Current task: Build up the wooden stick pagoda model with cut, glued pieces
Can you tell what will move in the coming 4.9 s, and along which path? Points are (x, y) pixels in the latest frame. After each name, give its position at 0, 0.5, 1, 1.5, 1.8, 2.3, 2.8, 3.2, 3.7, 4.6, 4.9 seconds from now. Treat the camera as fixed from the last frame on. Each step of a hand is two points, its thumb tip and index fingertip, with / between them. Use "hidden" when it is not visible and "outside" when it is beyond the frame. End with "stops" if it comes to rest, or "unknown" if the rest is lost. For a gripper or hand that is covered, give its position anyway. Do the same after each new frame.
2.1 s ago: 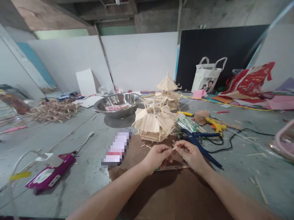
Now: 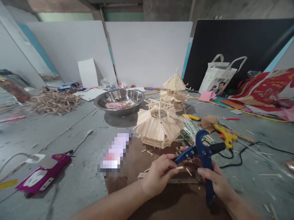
blue cutting pliers: (204, 153) (210, 154) (183, 160) (181, 162) stops
short wooden stick piece: (179, 168) (175, 160) (171, 159) (170, 161) hidden hidden hidden hidden hidden hidden hidden
left hand: (177, 170)/(179, 172) (177, 165)/(179, 168) (175, 162)/(176, 163) (174, 165)/(178, 168) (172, 166)/(174, 171) (170, 166)/(173, 171) (171, 167)/(174, 173) (171, 166)/(174, 172) (171, 166)/(173, 174) (172, 167)/(176, 173) (173, 168)/(176, 174)
right hand: (197, 166)/(188, 157) (196, 163)/(192, 154) (182, 168)/(184, 150) (182, 170)/(182, 152) (180, 170)/(182, 155) (185, 169)/(183, 155) (185, 168)/(184, 155) (189, 170)/(185, 156) (183, 168)/(184, 155) (185, 168)/(184, 156) (181, 169)/(184, 158)

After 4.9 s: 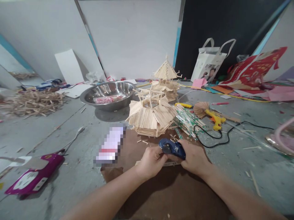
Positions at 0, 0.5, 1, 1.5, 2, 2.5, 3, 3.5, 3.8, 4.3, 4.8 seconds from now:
blue cutting pliers: (173, 148) (173, 146) (172, 147) (173, 146) (173, 144) (172, 146) (172, 147) (173, 147) (183, 136) (172, 144) (172, 145)
right hand: (175, 154)/(177, 144) (184, 154)/(178, 144) (180, 153)/(177, 143) (184, 154)/(178, 144) (181, 151)/(176, 137) (180, 152)/(176, 138) (180, 152)/(176, 142) (182, 153)/(179, 147) (184, 146)/(181, 134) (181, 152)/(175, 138) (182, 154)/(176, 143)

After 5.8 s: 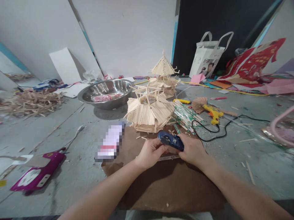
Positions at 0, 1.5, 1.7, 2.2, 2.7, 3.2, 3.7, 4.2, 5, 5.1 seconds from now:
blue cutting pliers: (171, 140) (182, 137) stops
short wooden stick piece: hidden (150, 126) (145, 111) (142, 96) (136, 94) (135, 91) (133, 91) (135, 94) (136, 89) (136, 88)
left hand: (168, 146)/(168, 152) (148, 126)/(145, 131) (143, 112)/(140, 117) (142, 97)/(142, 100) (137, 94)/(137, 95) (135, 93)/(137, 94) (133, 92)/(135, 94) (136, 94)/(137, 100) (135, 91)/(137, 93) (135, 91)/(137, 94)
right hand: (180, 148)/(177, 140) (178, 132)/(178, 124) (169, 117)/(166, 112) (146, 98)/(145, 98) (153, 94)/(155, 90) (154, 98)/(153, 100) (153, 96)/(154, 99) (152, 96)/(153, 99) (158, 96)/(159, 91) (157, 93)/(155, 86)

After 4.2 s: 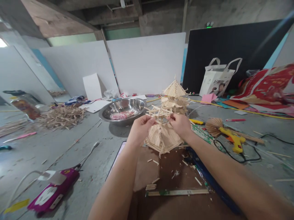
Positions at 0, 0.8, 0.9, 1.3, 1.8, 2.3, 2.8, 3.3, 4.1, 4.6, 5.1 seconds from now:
short wooden stick piece: (154, 117) (155, 112) (155, 111) (156, 112) (157, 111) (150, 108) (170, 99) (152, 109) (154, 119) (155, 122) (156, 122)
open-topped wooden stick pagoda tier: (163, 133) (166, 134) (167, 134) (171, 134) stops
yellow hot glue gun: (234, 139) (234, 139) (234, 139) (234, 139) (234, 139) (234, 139) (234, 124) (234, 105) (201, 129) (198, 131) (197, 131)
left hand: (155, 117)/(156, 122) (154, 114)/(155, 116) (154, 114)/(156, 116) (156, 115)/(156, 117) (156, 116)/(157, 116) (147, 107)/(147, 107) (164, 97)/(167, 103) (155, 112)/(156, 117) (156, 121)/(157, 124) (159, 121)/(159, 126) (159, 121)/(159, 126)
right hand: (168, 117)/(169, 119) (175, 118)/(175, 113) (174, 116)/(172, 110) (158, 117)/(155, 117) (163, 114)/(158, 113) (231, 144)/(233, 148) unknown

